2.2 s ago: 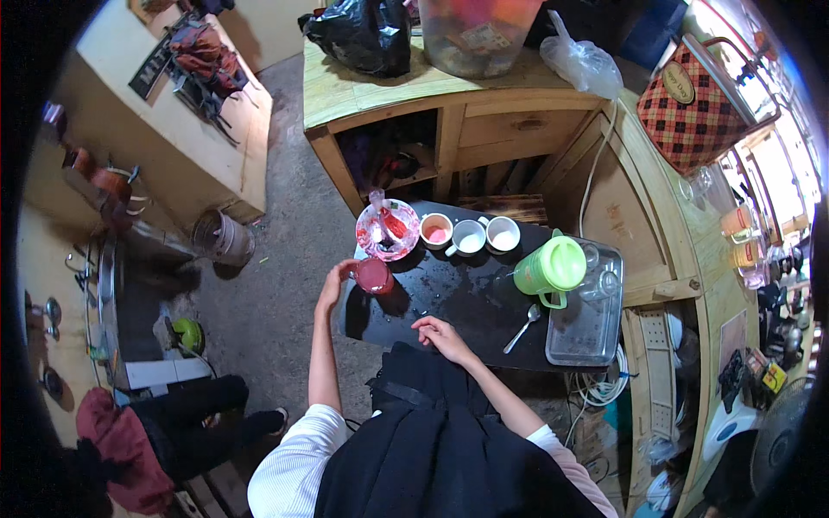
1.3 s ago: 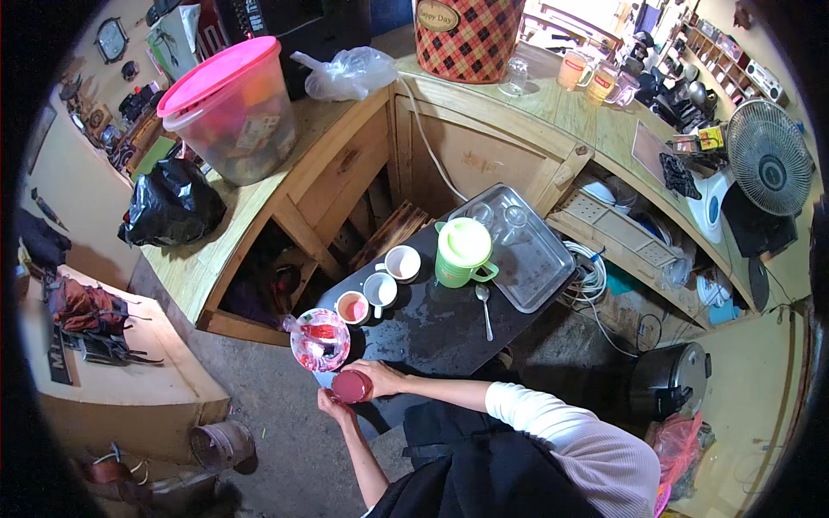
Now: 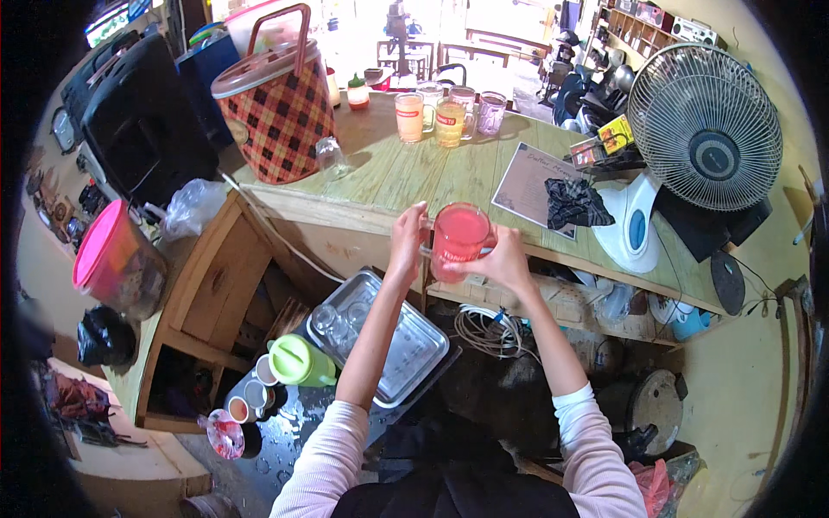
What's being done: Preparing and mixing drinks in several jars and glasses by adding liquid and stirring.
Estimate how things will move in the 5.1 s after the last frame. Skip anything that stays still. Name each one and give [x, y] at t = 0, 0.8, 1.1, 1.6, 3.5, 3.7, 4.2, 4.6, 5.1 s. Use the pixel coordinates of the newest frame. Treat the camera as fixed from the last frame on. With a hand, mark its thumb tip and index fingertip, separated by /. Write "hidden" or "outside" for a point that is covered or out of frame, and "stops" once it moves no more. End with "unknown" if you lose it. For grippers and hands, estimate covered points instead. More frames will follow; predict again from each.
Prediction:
glass mug of red drink: [459, 241] [466, 171] [473, 167] [486, 169] [490, 139] [493, 139] [491, 131] stops
left hand: [424, 202]/[429, 216] [424, 152]/[438, 157] [451, 178]/[457, 179] [465, 187]/[468, 190] [446, 185]/[435, 182] [447, 184]/[437, 181] [448, 184]/[438, 182] [422, 143]/[413, 136] [435, 127]/[432, 124]
right hand: [455, 265]/[467, 230] [472, 181]/[472, 150] [490, 183]/[494, 162] [508, 174]/[504, 177] [520, 127]/[513, 137] [522, 129]/[518, 138] [457, 131]/[480, 114] [461, 133]/[474, 133] [466, 136]/[466, 143]

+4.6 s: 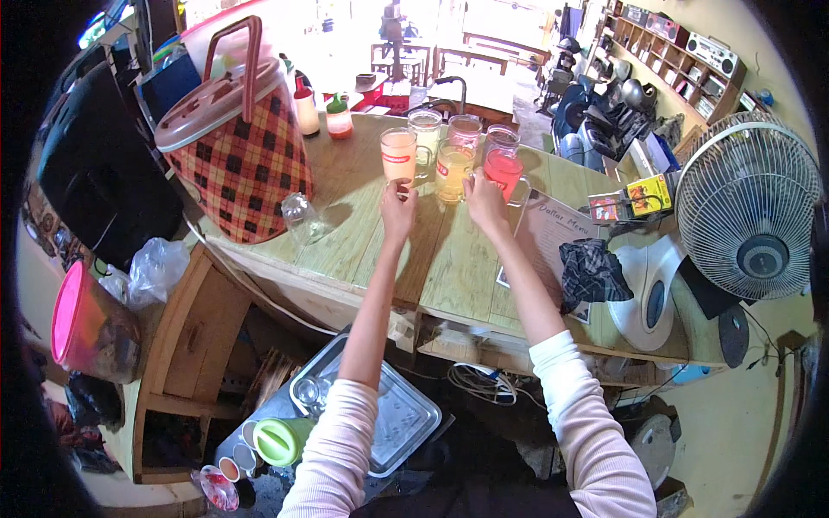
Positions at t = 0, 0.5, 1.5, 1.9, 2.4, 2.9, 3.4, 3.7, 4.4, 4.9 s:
glass mug of pale orange drink: [399, 157] [402, 158] [424, 156] [421, 157] [424, 158] [419, 167] stops
left hand: [419, 191]/[409, 182] [436, 168]/[432, 163] [441, 182]/[442, 180] [442, 182]/[445, 174] [443, 184]/[447, 172] [445, 197]/[435, 178] [427, 273]/[426, 249] [383, 403]/[394, 395] [332, 511]/[340, 505] [296, 503]/[299, 499]
right hand: [467, 179]/[483, 178] [473, 185]/[472, 192] [477, 181]/[474, 183] [476, 181]/[474, 183] [475, 182]/[474, 183] [477, 192]/[485, 182] [505, 309]/[496, 289] [505, 411]/[489, 402] [391, 481]/[377, 480] [370, 384]/[356, 344]

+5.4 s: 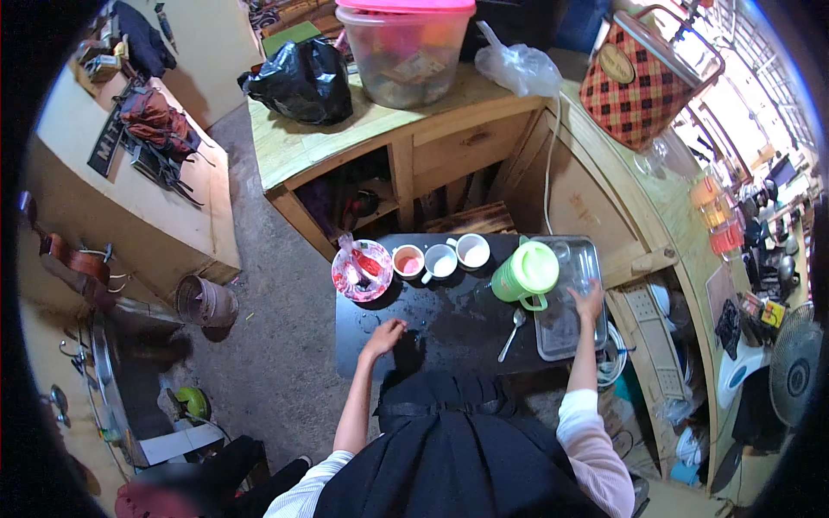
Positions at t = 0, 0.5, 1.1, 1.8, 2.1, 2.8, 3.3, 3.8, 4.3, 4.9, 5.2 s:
clear glass mug: [583, 287] [537, 341] [444, 335] stops
metal spoon: [513, 333] [513, 333] [513, 333] [513, 328] [503, 329] [496, 334] [520, 320] [514, 327] stops
small plastic bag of dark purple syrup: [358, 273] [358, 273] [358, 273] [358, 273] [358, 273] [358, 273] [358, 273] [349, 267] [347, 263] [458, 305] [475, 309]
left hand: [411, 322]/[412, 325] [468, 362]/[467, 324] [452, 354]/[449, 315] [449, 353]/[452, 311] [440, 344]/[436, 310] [415, 303]/[413, 297] [359, 289]/[361, 275] [363, 286]/[362, 280] [342, 266]/[339, 264] [447, 310]/[451, 298] [460, 320]/[452, 305]
right hand: [579, 293]/[600, 282] [565, 341]/[542, 337] [466, 320]/[447, 328] [510, 336]/[520, 332] [508, 335]/[508, 336] [512, 339]/[511, 335] [531, 333]/[531, 324] [518, 349]/[521, 335] [513, 341]/[516, 327] [458, 314]/[455, 301] [472, 319]/[459, 310]

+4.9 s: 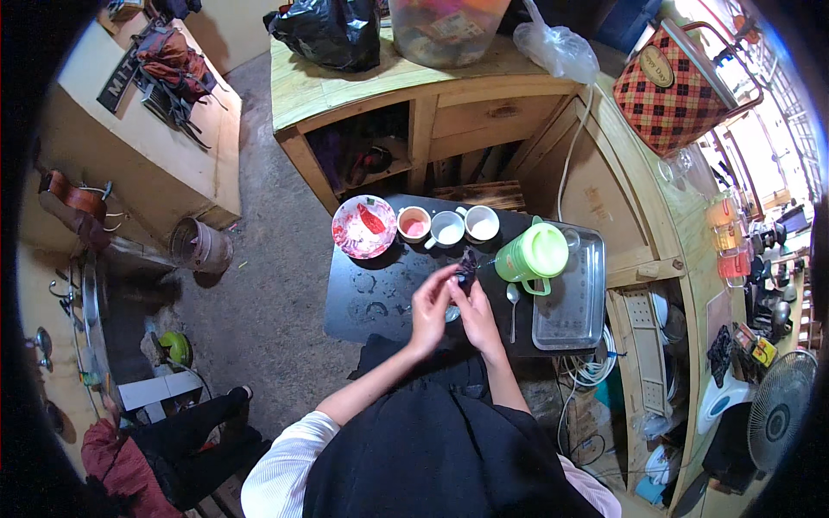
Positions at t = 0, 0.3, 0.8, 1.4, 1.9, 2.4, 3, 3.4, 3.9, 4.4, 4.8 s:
small plastic bag of dark purple syrup: [464, 275] [480, 282] [471, 283] [486, 285] [487, 297] [475, 299] [468, 307] [460, 304] [457, 303] stops
left hand: [450, 278]/[456, 267] [461, 292]/[455, 275] [466, 302]/[469, 303] [471, 307]/[469, 306] [464, 313]/[461, 311] [470, 328]/[467, 320] [393, 281]/[405, 280] [397, 279]/[408, 279] [400, 275]/[407, 278] stops
right hand: [460, 285]/[459, 271] [474, 293]/[462, 281] [472, 305]/[459, 291] [482, 297]/[471, 292] [500, 307]/[485, 300] [471, 306]/[464, 302] [476, 289]/[477, 302] [462, 287]/[473, 294] [459, 287]/[469, 294] stops

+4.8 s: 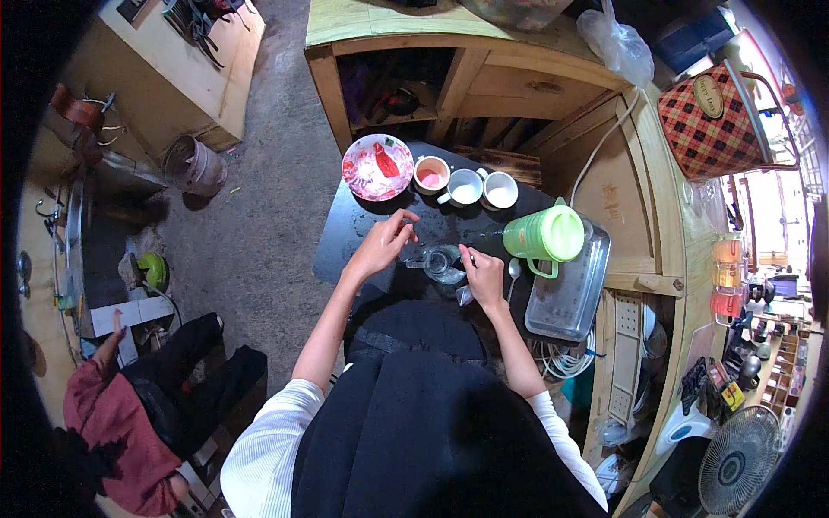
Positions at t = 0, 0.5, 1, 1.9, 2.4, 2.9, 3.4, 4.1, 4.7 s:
right hand: [464, 250]/[468, 258] [467, 253]/[469, 256] [457, 256]/[469, 261] [459, 254]/[468, 260] [469, 252]/[472, 257] [468, 250]/[467, 261] [458, 266]/[464, 263] stops

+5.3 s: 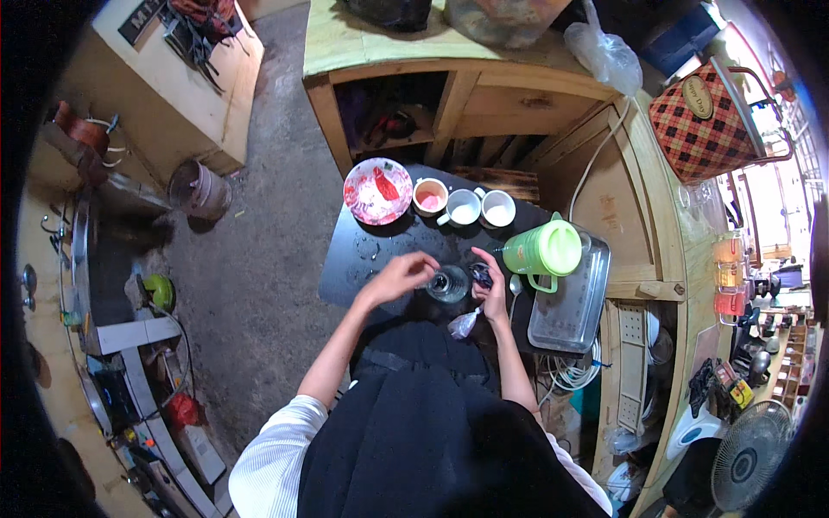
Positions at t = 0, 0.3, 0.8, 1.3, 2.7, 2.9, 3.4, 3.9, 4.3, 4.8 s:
small plastic bag of dark purple syrup: [479, 277] [479, 273] [399, 180] [379, 180] stops
green plastic pitcher with lid: [543, 251] [543, 251] [543, 251] [545, 251] [507, 309] [509, 309] [510, 311] [504, 312] [502, 306] [540, 237]
left hand: [436, 276]/[441, 268] [480, 295]/[475, 270] [394, 196]/[391, 186] [370, 188]/[360, 173] [441, 304]/[446, 264] [444, 306]/[447, 264] [443, 306]/[446, 264] stops
right hand: [495, 267]/[479, 252] [501, 275]/[502, 246] [556, 292]/[553, 274] [558, 275]/[538, 283] [494, 303]/[525, 312] [496, 302]/[527, 317] [498, 304]/[529, 324] [499, 310]/[526, 329] [537, 309]/[529, 332] [567, 263]/[553, 274]

